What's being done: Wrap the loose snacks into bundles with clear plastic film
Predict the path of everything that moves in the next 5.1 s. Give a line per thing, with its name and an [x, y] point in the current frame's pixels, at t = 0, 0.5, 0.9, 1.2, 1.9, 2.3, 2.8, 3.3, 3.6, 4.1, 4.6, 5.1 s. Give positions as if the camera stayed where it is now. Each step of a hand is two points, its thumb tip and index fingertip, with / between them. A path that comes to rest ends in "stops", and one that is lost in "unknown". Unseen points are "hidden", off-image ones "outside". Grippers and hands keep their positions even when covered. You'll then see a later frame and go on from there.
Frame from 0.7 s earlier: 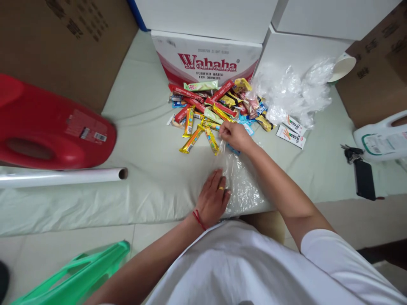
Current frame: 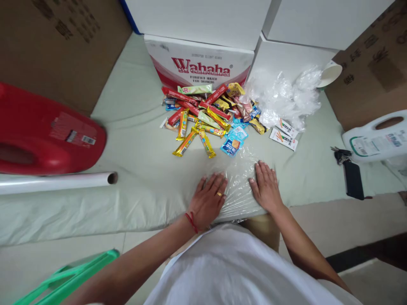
clear plastic film sheet: [237, 185] [234, 183] [228, 182] [227, 184] [226, 183] [228, 182] [225, 182] [222, 182] [219, 182] [222, 183] [218, 175] [218, 172]
yellow and black snack packet: [258, 126] [258, 126] [261, 120] [262, 120] [222, 181] [226, 182] stops
yellow and black snack packet: [228, 102] [228, 102] [228, 102] [228, 102] [228, 102] [227, 101] [245, 124] [223, 177] stops
left hand: [224, 195]/[229, 180] [211, 179]/[211, 163] [209, 181]/[207, 166] [210, 186]/[209, 170] [207, 184]/[209, 169] [207, 183]/[209, 169] [208, 182]/[209, 168] [207, 182]/[208, 167] [198, 198]/[199, 181] [192, 220]/[201, 217] [186, 194]/[187, 201] [195, 204]/[199, 202]
right hand: [251, 180]/[253, 164] [257, 130]/[253, 128] [258, 128]/[260, 119] [257, 128]/[266, 116] [229, 188]/[220, 176] [227, 107]/[229, 103] [242, 128]/[244, 125] [223, 190]/[217, 175] [247, 210]/[242, 187] [266, 212]/[257, 208] [252, 168]/[253, 172] [242, 167]/[245, 170]

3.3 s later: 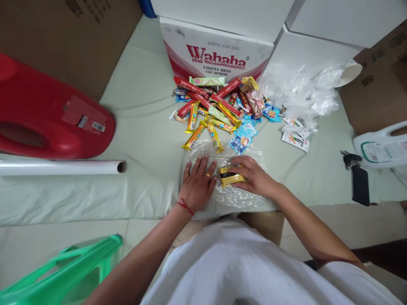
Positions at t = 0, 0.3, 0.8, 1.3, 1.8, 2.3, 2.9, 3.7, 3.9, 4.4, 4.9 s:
clear plastic film sheet: [229, 178] [227, 178] [229, 180] [227, 172] [225, 168] [233, 169] [232, 172] [233, 180] [230, 180] [222, 183] [232, 181]
yellow and black snack packet: [231, 179] [231, 179] [231, 179] [231, 179] [231, 179] [240, 180] [239, 181] [232, 183] [230, 184] [228, 182] [227, 182]
yellow and black snack packet: [230, 174] [232, 173] [232, 173] [232, 173] [232, 173] [240, 173] [239, 174] [237, 173] [232, 177] [230, 177] [228, 177]
left hand: [214, 177]/[216, 163] [205, 192]/[208, 176] [198, 213]/[207, 211] [194, 188]/[194, 195] [205, 198]/[210, 197] [236, 178]/[239, 170] [237, 181]/[236, 171] [229, 187]/[230, 188] [215, 191]/[218, 185] [191, 181]/[190, 181] [219, 186]/[213, 186]
right hand: [231, 187]/[226, 171] [254, 208]/[251, 186] [272, 211]/[263, 206] [263, 167]/[262, 170] [250, 165]/[253, 169] [244, 148]/[242, 142] [240, 151]/[237, 149] [235, 189]/[222, 181] [235, 190]/[222, 187] [231, 192]/[222, 190] [235, 196]/[224, 197]

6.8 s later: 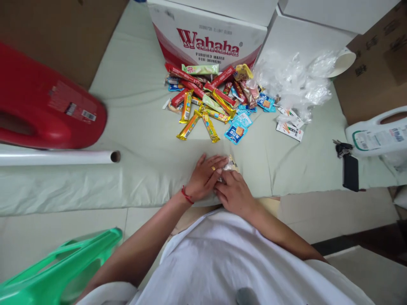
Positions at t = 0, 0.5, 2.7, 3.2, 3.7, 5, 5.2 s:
clear plastic film sheet: [227, 167] [226, 172] hidden hidden hidden [331, 82] [331, 82]
clear plastic film sheet: hidden hidden [284, 124] [284, 124] [283, 119] [249, 153] [246, 153]
left hand: [221, 170]/[229, 161] [226, 180]/[228, 158] unknown
right hand: [215, 190]/[212, 186] [227, 186]/[222, 167] unknown

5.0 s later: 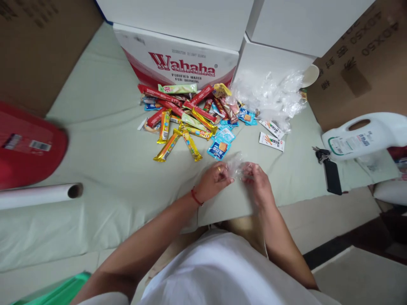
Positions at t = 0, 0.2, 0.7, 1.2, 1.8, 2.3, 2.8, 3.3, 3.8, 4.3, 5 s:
clear plastic film sheet: [237, 167] [233, 167] [240, 168] [242, 167] [243, 175] [239, 168] [246, 168] [232, 177] [233, 178] [242, 174] [242, 179]
left hand: [237, 181]/[226, 180] [233, 172]/[228, 166] [228, 168]/[222, 167] [210, 151]/[209, 158] [203, 152]/[200, 156] unknown
right hand: [254, 164]/[246, 164] [238, 165]/[238, 166] [251, 170]/[254, 171] [266, 173]/[267, 174] [265, 179]/[283, 163] [258, 161]/[260, 163] [273, 167]/[272, 170] [262, 156]/[262, 160] [262, 163]/[265, 173] [269, 166]/[269, 153] [255, 147]/[253, 149]

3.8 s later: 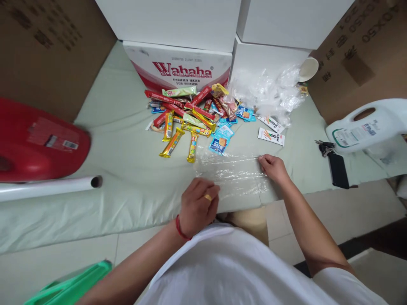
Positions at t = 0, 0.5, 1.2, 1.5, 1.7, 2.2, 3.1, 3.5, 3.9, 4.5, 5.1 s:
clear plastic film sheet: [234, 174] [242, 171] [240, 174] [237, 174] [235, 173] [234, 173] [234, 178] stops
brown chocolate bar: [225, 106] [225, 106] [225, 106] [225, 106] [222, 104] [226, 125] [235, 169] [233, 170] [231, 174] [238, 173] [238, 173]
red snack bar: [200, 111] [200, 111] [200, 111] [200, 111] [200, 111] [200, 111] [200, 111] [200, 111] [200, 111] [198, 111] [233, 138]
left hand: [212, 188]/[216, 188] [221, 177]/[222, 166] [216, 194]/[216, 172] stops
right hand: [259, 156]/[263, 166] [266, 159]/[266, 146] [251, 141]/[250, 143] [227, 117]/[230, 110] [220, 116]/[225, 111] [215, 105]/[223, 105] [242, 171]/[236, 169] [240, 172]/[236, 167] [236, 166]/[232, 160] [205, 113]/[210, 115] [242, 143]/[238, 137]

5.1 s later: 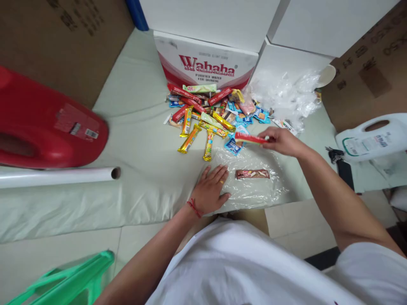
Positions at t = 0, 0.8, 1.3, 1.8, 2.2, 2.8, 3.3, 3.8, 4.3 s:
clear plastic film sheet: [249, 178] [251, 177] [251, 178] [251, 178] [250, 176] [252, 165] [245, 162] [252, 165] [249, 169]
red snack bar: [251, 139] [248, 166] [246, 164] [246, 165] [249, 165] stops
left hand: [229, 194]/[231, 172] [227, 193]/[230, 172] [226, 194]/[228, 173] [226, 194]/[228, 173] [233, 218]/[243, 214] [223, 170]/[221, 178] [245, 188]/[252, 180] [246, 177]/[248, 171] [245, 179]/[246, 176]
right hand: [260, 144]/[256, 138] [257, 165]/[250, 162] [257, 165]/[252, 164] [258, 165]/[251, 163] [289, 190]/[278, 181] [280, 161]/[277, 164] [270, 157]/[275, 164] [247, 149]/[247, 148] [258, 180]/[251, 184]

